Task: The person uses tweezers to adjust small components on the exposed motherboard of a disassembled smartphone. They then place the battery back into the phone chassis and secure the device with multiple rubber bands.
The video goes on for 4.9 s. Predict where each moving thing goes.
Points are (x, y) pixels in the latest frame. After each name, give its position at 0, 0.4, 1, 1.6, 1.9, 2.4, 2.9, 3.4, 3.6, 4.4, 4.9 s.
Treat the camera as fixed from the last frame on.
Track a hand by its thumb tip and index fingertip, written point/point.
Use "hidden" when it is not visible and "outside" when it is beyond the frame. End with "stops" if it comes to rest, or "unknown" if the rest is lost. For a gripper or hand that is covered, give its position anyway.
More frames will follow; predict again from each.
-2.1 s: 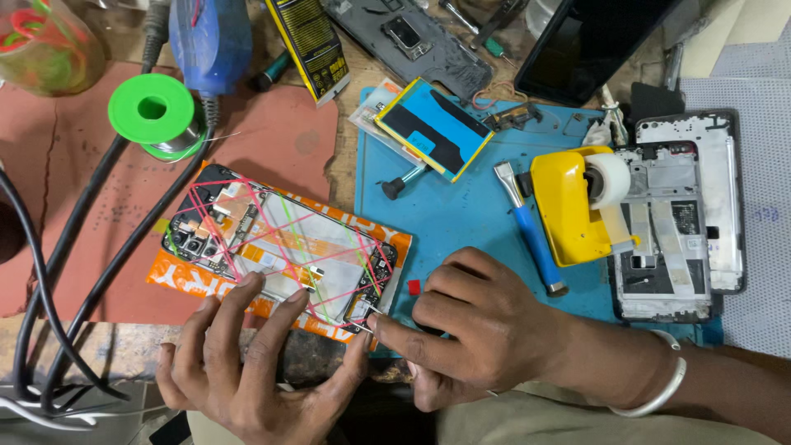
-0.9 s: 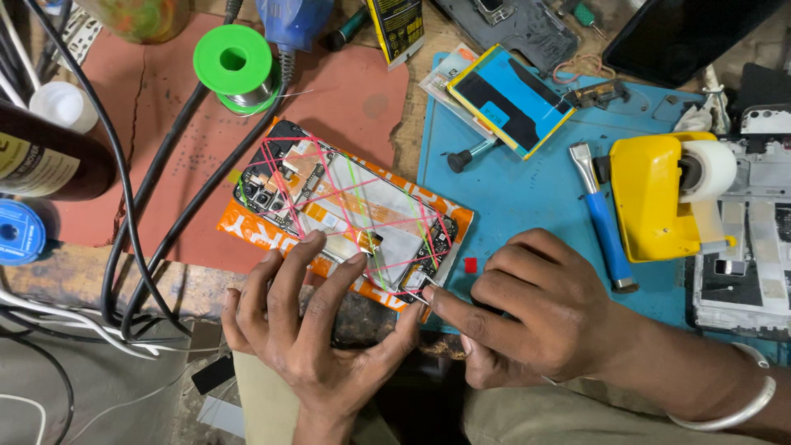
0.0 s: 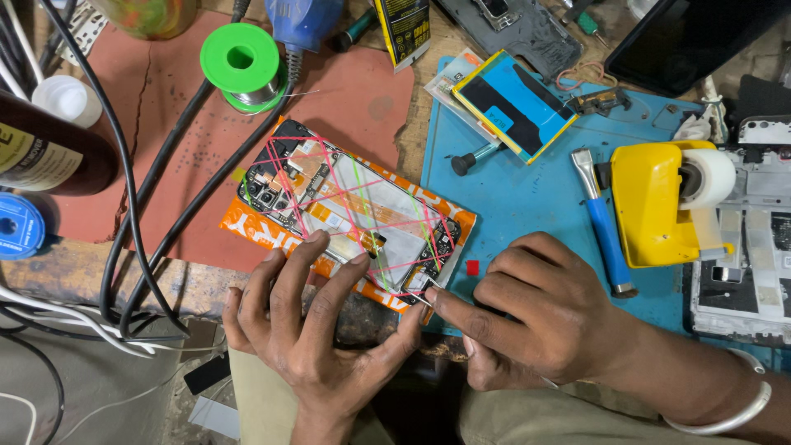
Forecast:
right hand: (472, 331)/(432, 292) (469, 333)/(439, 294) (476, 330)/(441, 291) (477, 327)/(438, 293) (475, 325)/(438, 291) (470, 326)/(441, 288) (467, 323)/(440, 289) stops

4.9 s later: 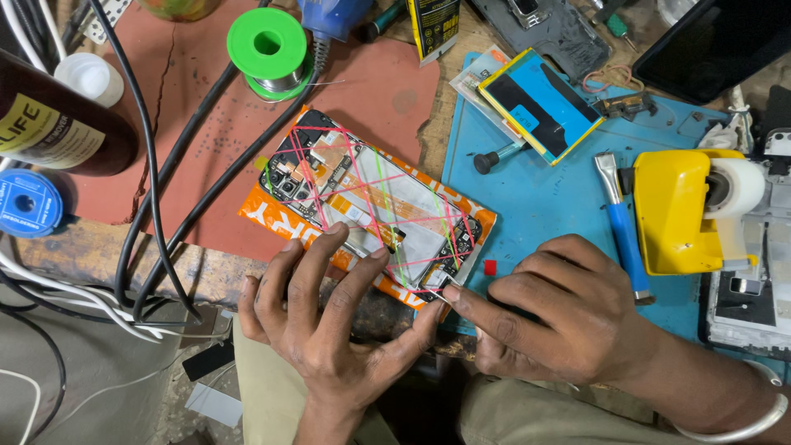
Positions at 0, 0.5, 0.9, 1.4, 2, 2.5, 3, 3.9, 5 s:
right hand: (477, 321)/(452, 290) (481, 323)/(450, 290) (480, 319)/(449, 285) (489, 310)/(453, 282) stops

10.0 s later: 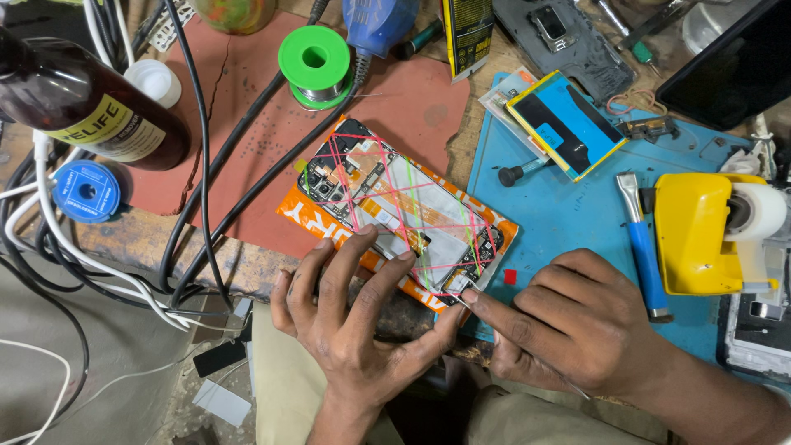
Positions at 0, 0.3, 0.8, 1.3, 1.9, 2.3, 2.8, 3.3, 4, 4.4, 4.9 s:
right hand: (502, 321)/(476, 291) (503, 322)/(474, 292) (488, 341)/(473, 292) (501, 324)/(473, 289) (497, 330)/(472, 290) (499, 325)/(473, 290) (498, 327)/(473, 290) (496, 332)/(473, 290) (499, 325)/(474, 291) stops

